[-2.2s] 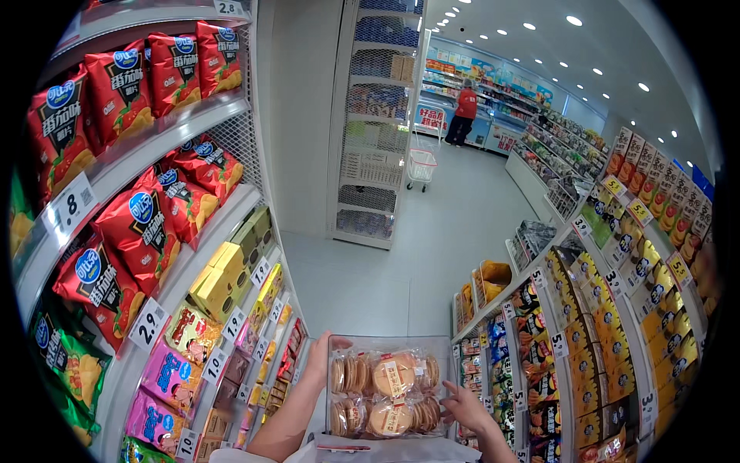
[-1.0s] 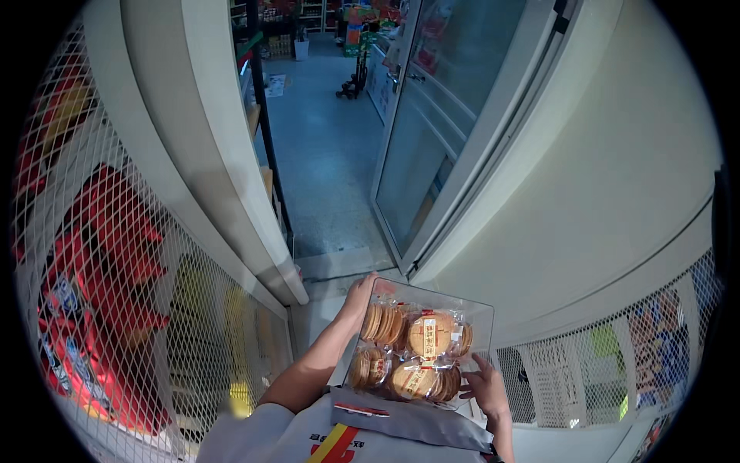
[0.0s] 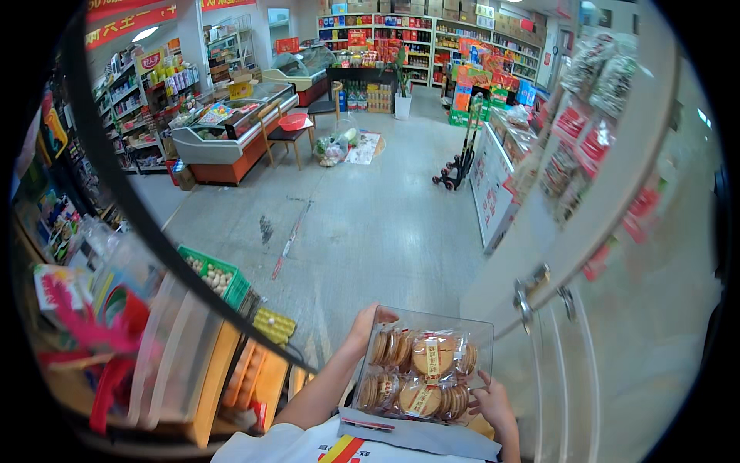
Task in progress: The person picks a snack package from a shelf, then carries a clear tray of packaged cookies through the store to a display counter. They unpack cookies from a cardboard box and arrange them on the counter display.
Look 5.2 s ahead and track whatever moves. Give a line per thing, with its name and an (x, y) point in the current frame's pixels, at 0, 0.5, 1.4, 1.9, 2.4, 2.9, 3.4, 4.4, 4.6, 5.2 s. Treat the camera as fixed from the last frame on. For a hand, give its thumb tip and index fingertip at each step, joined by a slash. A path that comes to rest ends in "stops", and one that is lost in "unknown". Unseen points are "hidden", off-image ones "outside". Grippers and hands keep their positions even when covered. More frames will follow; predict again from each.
clear plastic tray: (423, 370) (403, 233) (386, 122) (392, 99) (382, 82) (377, 76) (366, 71) (328, 69) (319, 71) (281, 74)
left hand: (376, 304)/(395, 317) (371, 195)/(382, 205) (366, 107)/(371, 111) (376, 89)/(380, 92) (368, 78)/(373, 80) (365, 72)/(369, 74) (352, 69)/(356, 70) (317, 70)/(319, 70) (309, 71)/(311, 71) (277, 70)/(277, 73)
right hand: (477, 393)/(481, 373) (440, 246)/(442, 240) (406, 121)/(407, 121) (407, 99)/(408, 101) (396, 82)/(398, 83) (389, 75)/(390, 77) (377, 69)/(376, 70) (332, 64)/(330, 66) (322, 66)/(319, 68) (282, 65)/(278, 68)

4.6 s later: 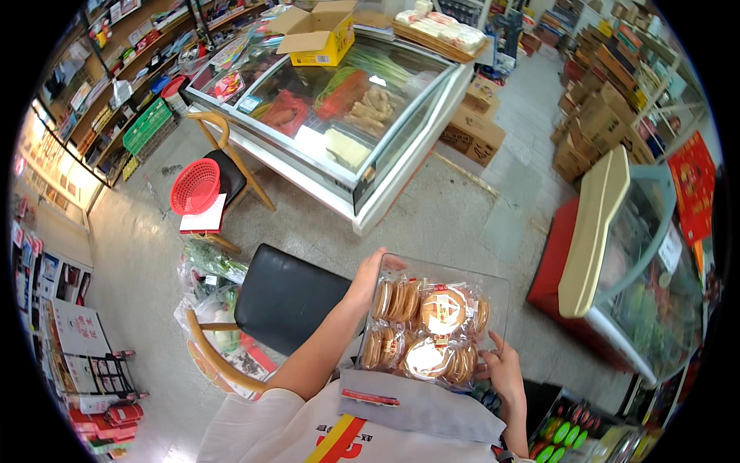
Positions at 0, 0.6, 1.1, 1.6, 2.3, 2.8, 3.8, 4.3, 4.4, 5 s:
clear plastic tray: (431, 324) (402, 108) (374, 85) (373, 83) (375, 74) stops
small stack of wrapped round cookies: (428, 359) (428, 359) (428, 359) (428, 359) (398, 88) (395, 91) (409, 30) (419, 51) (406, 50) (428, 66)
wrapped round cookie pack: (444, 310) (444, 310) (444, 310) (444, 310) (444, 310) (444, 310) (369, 74) (354, 63) (356, 59) (426, 60)
left hand: (382, 248)/(404, 266) (336, 72)/(347, 79) (330, 72)/(323, 85) (331, 74)/(320, 81) (374, 88)/(360, 78) (375, 89)/(366, 78) (377, 68)/(368, 51) (356, 57)/(349, 53) (352, 49)/(349, 50) (335, 85)/(328, 87)
right hand: (486, 355)/(493, 335) (456, 91)/(450, 86) (405, 63)/(395, 63) (371, 70)/(368, 53) (399, 75)/(395, 74) (395, 85)/(389, 78) (417, 24)/(406, 27) (426, 37)/(416, 41) (413, 35)/(402, 39) (424, 52)/(430, 52)

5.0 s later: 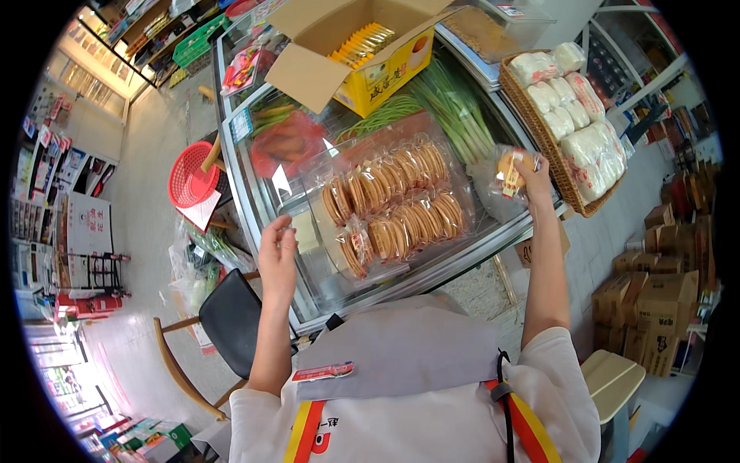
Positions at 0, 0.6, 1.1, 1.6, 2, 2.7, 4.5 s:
bunch of wrapped round cookies: (428, 220) (428, 220) (404, 223) (397, 224) (398, 226) (438, 184) (433, 85)
handful of wrapped round cookies: (370, 244) (370, 244) (370, 244) (370, 244) (370, 244) (370, 244) (362, 229)
left hand: (290, 230)/(289, 217) (330, 246)/(309, 217) (345, 252)/(317, 216) (348, 256)/(321, 218) (347, 251)/(320, 212) (338, 243)/(314, 208) (340, 237)/(321, 205)
right hand: (517, 157)/(531, 152) (451, 214)/(454, 193) (408, 239)/(416, 200) (402, 239)/(417, 197) (404, 242)/(416, 196) (461, 185)/(471, 143) (356, 245)/(383, 207)

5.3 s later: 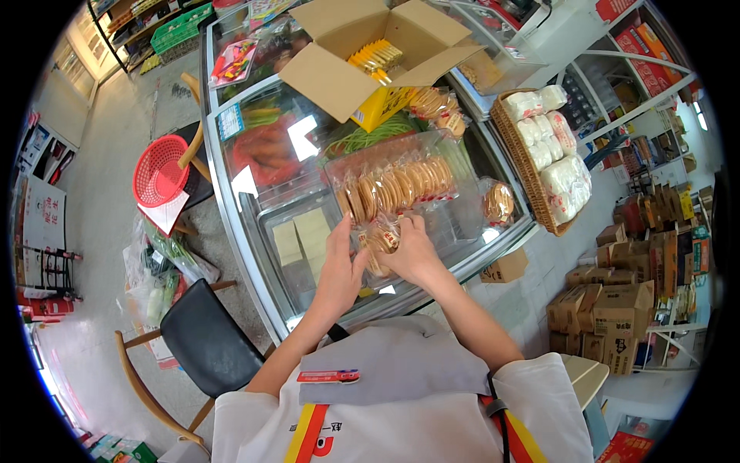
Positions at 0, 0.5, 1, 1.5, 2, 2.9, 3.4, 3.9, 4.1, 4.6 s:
handful of wrapped round cookies: (380, 243) (508, 144) (459, 151) stops
row of wrapped round cookies: (395, 188) (395, 188) (395, 188) (394, 185) (388, 185) (478, 136) (496, 208) (483, 190) stops
left hand: (364, 251)/(345, 213) (358, 254)/(340, 214) (350, 247)/(336, 208) (383, 214)/(343, 184) (372, 204)/(342, 177) (447, 168)/(425, 87) (497, 196)/(496, 162) (479, 174)/(486, 144) (460, 135)/(460, 100) (340, 185)/(330, 156)
right hand: (381, 256)/(401, 223) (521, 148)/(509, 146) (489, 140)/(502, 134) (421, 184)/(438, 161) (413, 180)/(418, 169) (517, 160)/(517, 140) (519, 235)/(513, 230) (505, 208)/(504, 209) (518, 231)/(518, 234) (491, 296)/(495, 290)

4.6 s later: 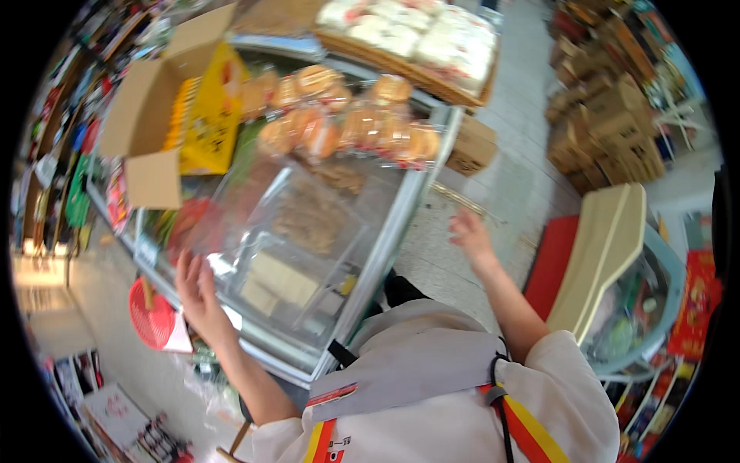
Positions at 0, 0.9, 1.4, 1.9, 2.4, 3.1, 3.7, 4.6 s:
brown cardboard cookie box: (471, 146) (471, 146) (471, 146) (471, 146) (454, 139) (456, 139) (463, 127) (463, 121)
long stack of wrapped brown cookies: hidden hidden hidden hidden hidden (473, 130) (473, 130) (467, 147)
left hand: (204, 269)/(184, 252) (538, 202)/(538, 192) (511, 142)/(509, 135) (481, 124)/(476, 120) (460, 134)/(453, 137) (434, 132)/(434, 132) (439, 118)/(436, 113) (470, 161)/(462, 167)
right hand: (455, 222)/(460, 208) (542, 256)/(537, 252) (536, 205)/(533, 206) (520, 140)/(517, 141) (480, 146)/(473, 146) (485, 153)/(484, 156) (493, 148)/(493, 146) (467, 134)/(465, 130)

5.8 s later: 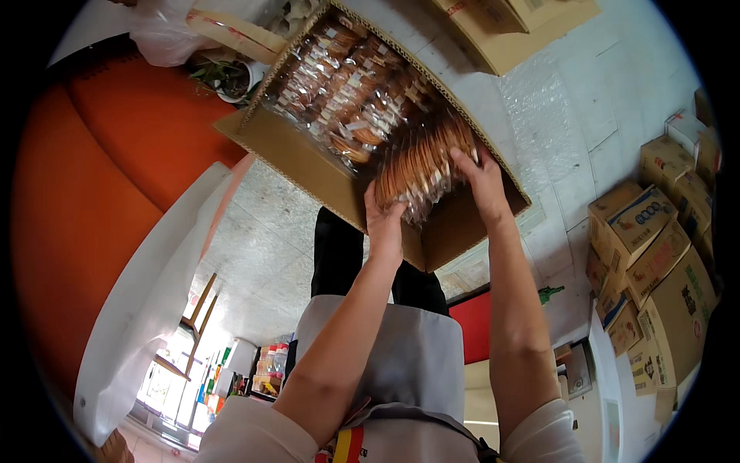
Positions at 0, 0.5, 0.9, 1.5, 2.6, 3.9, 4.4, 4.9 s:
long stack of wrapped brown cookies: (423, 164) (478, 403) hidden (88, 425) (72, 332) (75, 357) (75, 357) hidden
left hand: (403, 204)/(379, 178) (390, 444)/(330, 413) unknown
right hand: (455, 153)/(461, 134) (542, 427)/(608, 361) unknown

